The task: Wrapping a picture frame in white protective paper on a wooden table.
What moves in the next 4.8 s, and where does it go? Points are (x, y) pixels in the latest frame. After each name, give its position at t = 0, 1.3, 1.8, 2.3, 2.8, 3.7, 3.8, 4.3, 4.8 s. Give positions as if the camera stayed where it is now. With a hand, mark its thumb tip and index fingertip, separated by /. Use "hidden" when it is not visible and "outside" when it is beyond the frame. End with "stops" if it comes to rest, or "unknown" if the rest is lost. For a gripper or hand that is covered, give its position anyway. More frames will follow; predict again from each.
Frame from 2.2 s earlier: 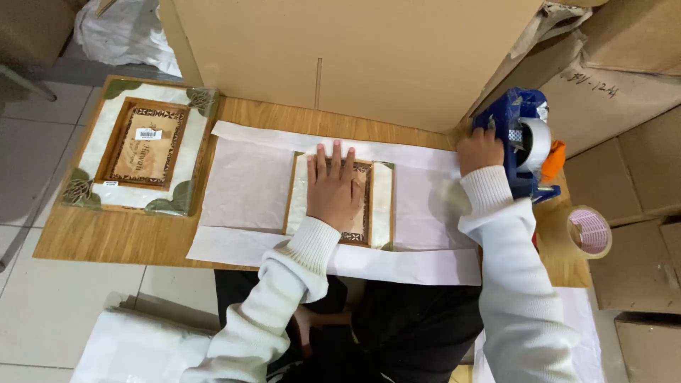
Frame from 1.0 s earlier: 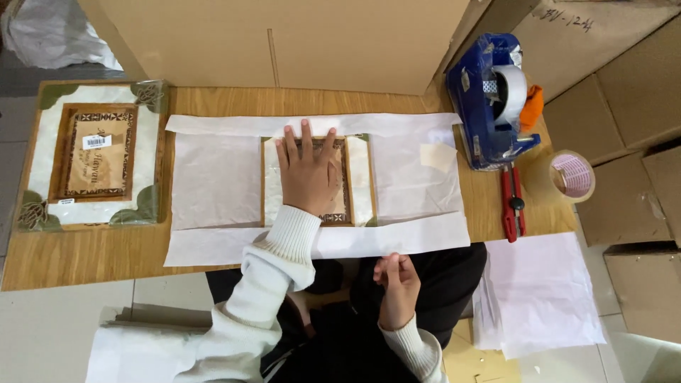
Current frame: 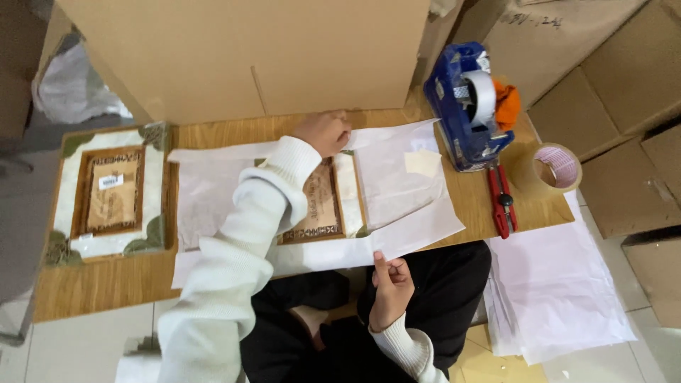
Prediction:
white wrapping paper sheet: (313, 200) (315, 201) (309, 202) (303, 201) (293, 201) (287, 198) (284, 198) (279, 197) (291, 195)
left hand: (346, 133)/(341, 139) (338, 130)/(325, 107) (343, 133)/(350, 138) (331, 160)/(342, 152) (300, 172)/(310, 159) (284, 268)/(286, 266) (285, 256)/(283, 257) (285, 252)/(282, 243) (326, 272)/(344, 256)
right hand: (379, 254)/(385, 268) (376, 257)/(382, 264) (372, 253)/(368, 254) (367, 254)/(359, 254) (362, 258)/(347, 250) (362, 255)/(356, 250) (367, 256)/(364, 246) (378, 258)/(381, 248) (382, 261)/(390, 260)

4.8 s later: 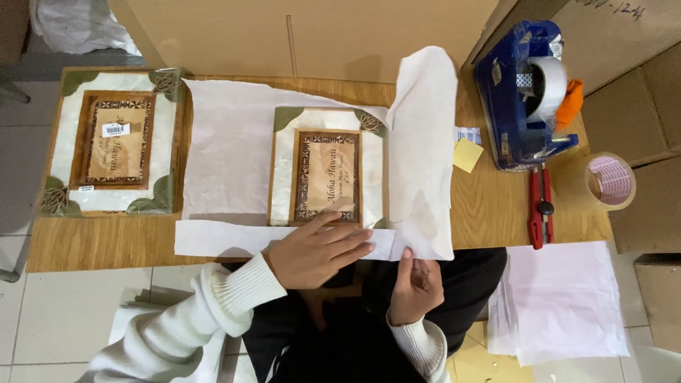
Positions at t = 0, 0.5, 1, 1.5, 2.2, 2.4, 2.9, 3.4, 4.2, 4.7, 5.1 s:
white wrapping paper sheet: (319, 170) (332, 172) (329, 166) (311, 163) (303, 170) (306, 168) (308, 167) (301, 167) (299, 170) (325, 176) (329, 175)
Aloha Hawaii picture frame without barcode: (329, 172) (328, 174) (328, 172) (329, 169) (327, 170) (326, 171) (325, 171) (329, 173) (328, 177) (346, 196) (345, 195)
left hand: (350, 259)/(373, 246) (363, 260)/(379, 238) (364, 252)/(389, 237) (369, 255)/(372, 236) (299, 204)/(306, 194) (265, 207)/(262, 192) (308, 241)/(293, 219) (292, 237)/(283, 229) (311, 270)/(305, 265) (279, 256)/(283, 257) (263, 236)/(263, 237)
right hand: (408, 254)/(417, 254) (392, 242)/(432, 223) (392, 240)/(419, 218) (394, 253)/(393, 246) (361, 256)/(359, 246) (357, 264)/(360, 248) (357, 269)/(361, 250) (361, 268)/(375, 246) (371, 255)/(360, 251) (315, 314)/(321, 295) (422, 235)/(430, 215)

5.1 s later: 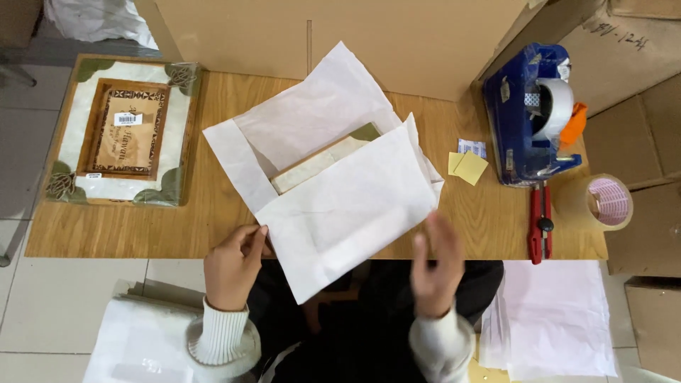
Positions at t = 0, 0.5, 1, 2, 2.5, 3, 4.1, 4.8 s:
white wrapping paper sheet: (332, 176) (328, 172) (331, 173) (329, 174) (329, 177) (323, 203) (320, 211) (323, 213)
Aloha Hawaii picture frame without barcode: (346, 197) (330, 200) (328, 200) stops
left hand: (263, 230)/(263, 233) (238, 188)/(236, 189) (260, 217)/(257, 197) (259, 231)/(267, 203) (262, 244)/(221, 193) (260, 272)/(264, 247) (260, 271)/(255, 266) (253, 275)/(247, 275)
right hand: (421, 239)/(430, 219) (392, 248)/(409, 234) (394, 244)/(400, 237) (389, 275)/(395, 274) (388, 270)/(389, 272) (395, 265)/(382, 271) (389, 278)/(379, 279) outside/(432, 314)

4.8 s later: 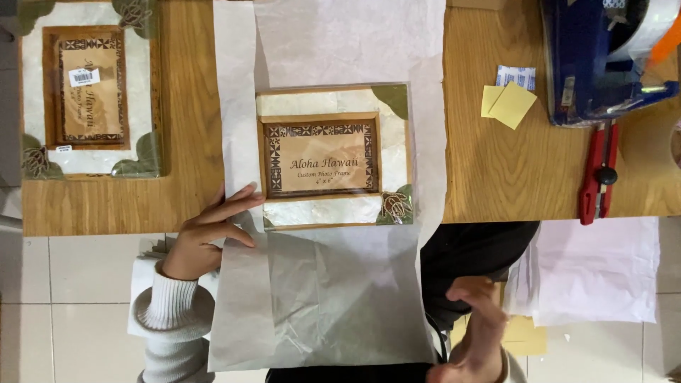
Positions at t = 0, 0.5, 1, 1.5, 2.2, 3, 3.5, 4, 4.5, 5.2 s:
white wrapping paper sheet: (330, 176) (331, 175) (330, 176) (325, 176) (325, 174) (329, 176) (325, 175) (329, 173) (329, 171) (329, 139)
left hand: (256, 250)/(250, 250) (257, 250)/(252, 249) (256, 246)/(254, 247) (257, 246)/(253, 248) (266, 252)/(258, 243) (266, 249)/(262, 242) (266, 251)/(264, 244) (266, 251)/(265, 246) (267, 253)/(266, 246) (244, 216)/(243, 196)
right hand: (433, 376)/(459, 294) (468, 273)/(463, 247) (422, 259)/(415, 221) (431, 247)/(413, 222) (412, 235)/(399, 231) (425, 230)/(407, 228) (424, 241)/(395, 233) (416, 237)/(400, 238) (423, 242)/(395, 239) (423, 226)/(420, 214)

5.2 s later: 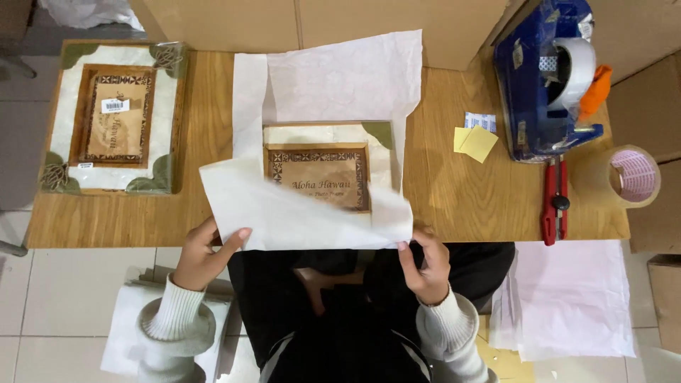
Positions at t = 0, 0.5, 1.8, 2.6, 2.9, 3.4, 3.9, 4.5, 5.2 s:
white wrapping paper sheet: (322, 165) (323, 159) (315, 156) (314, 157) (312, 159) (312, 156) (316, 189) stops
left hand: (241, 234)/(241, 215) (238, 232)/(237, 213) (242, 228)/(240, 208) (241, 221)/(241, 206) (236, 218)/(238, 203) (236, 215)/(231, 196) (248, 242)/(256, 231) (259, 266)/(259, 235) (254, 256)/(258, 236)
right hand: (404, 242)/(401, 231) (389, 233)/(389, 233) (385, 232)/(388, 238) (389, 219)/(390, 222) (385, 215)/(387, 217) (386, 206)/(389, 203) (415, 269)/(401, 268) (396, 252)/(384, 254) (387, 231)/(391, 180)

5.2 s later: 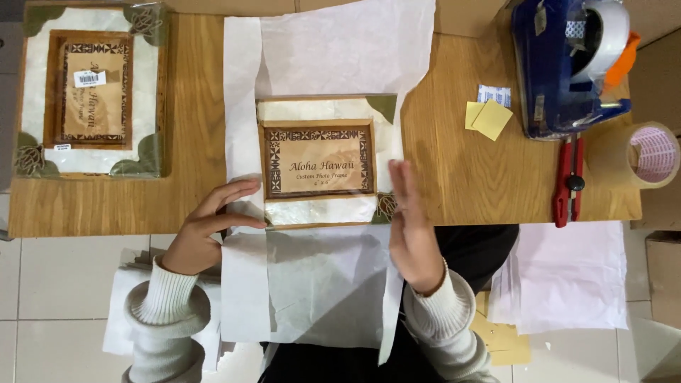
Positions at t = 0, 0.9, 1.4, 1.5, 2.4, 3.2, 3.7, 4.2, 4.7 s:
left hand: (258, 244)/(262, 224) (292, 160)/(308, 148) (361, 200)/(387, 166) (361, 200)/(389, 166) (360, 199)/(390, 179) (361, 202)/(387, 182) (359, 197)/(388, 182) (359, 195)/(387, 181) (360, 201)/(387, 182)
right hand: (399, 217)/(406, 164) (405, 196)/(396, 162) (390, 201)/(415, 155) (389, 200)/(431, 147) (411, 250)/(394, 247) (438, 199)/(429, 170) (419, 81)/(396, 52) (405, 63)/(397, 40) (417, 251)/(395, 247)

